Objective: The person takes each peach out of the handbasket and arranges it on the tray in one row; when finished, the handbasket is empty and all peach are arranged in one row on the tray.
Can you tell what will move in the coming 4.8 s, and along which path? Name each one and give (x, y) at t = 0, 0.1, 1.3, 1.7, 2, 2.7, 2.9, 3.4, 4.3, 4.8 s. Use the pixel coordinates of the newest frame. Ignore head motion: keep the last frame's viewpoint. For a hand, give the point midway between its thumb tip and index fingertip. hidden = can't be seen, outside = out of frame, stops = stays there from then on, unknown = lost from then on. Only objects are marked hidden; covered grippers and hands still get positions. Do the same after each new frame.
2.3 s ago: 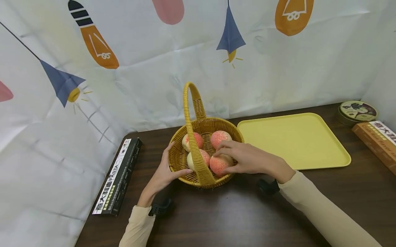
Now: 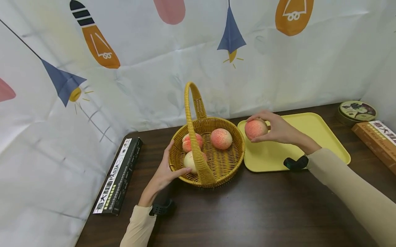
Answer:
pink peach: (256, 130) (254, 132) (249, 135) (253, 135) (256, 133) (254, 135) stops
pink peach: (221, 139) (221, 139) (221, 139) (221, 139) (221, 139) (221, 139) (221, 139) (221, 139) (222, 148) (223, 149)
right hand: (245, 132) (244, 135) (238, 138) (243, 136) (248, 133) (248, 134) (245, 128) (210, 132) (209, 150) (210, 154)

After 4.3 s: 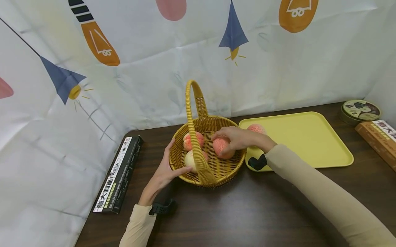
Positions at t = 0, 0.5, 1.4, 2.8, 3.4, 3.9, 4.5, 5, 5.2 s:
pink peach: (223, 147) (224, 148) (280, 122) (276, 133) stops
pink and cream peach: (196, 161) (196, 161) (196, 161) (196, 161) (196, 161) (196, 161) (194, 169) (206, 161) (220, 155)
right hand: (210, 149) (211, 153) (272, 121) (269, 133) (236, 131) (192, 156) (180, 172) (194, 167) (207, 161)

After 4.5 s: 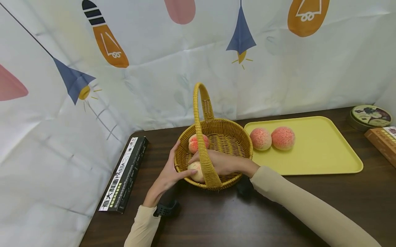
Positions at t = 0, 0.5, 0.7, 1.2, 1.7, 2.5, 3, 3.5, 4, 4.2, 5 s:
pink and cream peach: (199, 172) (211, 164) (225, 158) (223, 160) (221, 162) (266, 135) (316, 132) (310, 139) (310, 140) (309, 139) (307, 139)
right hand: (186, 174) (199, 169) (213, 164) (212, 165) (210, 171) (256, 138) (307, 132) (303, 140) (305, 141) (303, 140) (270, 123)

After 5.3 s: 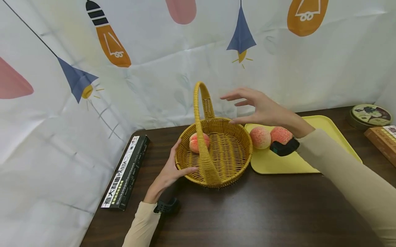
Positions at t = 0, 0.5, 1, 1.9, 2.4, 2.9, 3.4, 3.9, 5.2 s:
reddish creased peach: (199, 143) (199, 143) (197, 144) (212, 144) (206, 145) (209, 145) (284, 114) (344, 127) (332, 135)
right hand: (222, 111) (190, 130) (186, 142) (199, 147) (197, 149) (200, 149) (276, 115) (338, 126) (326, 134)

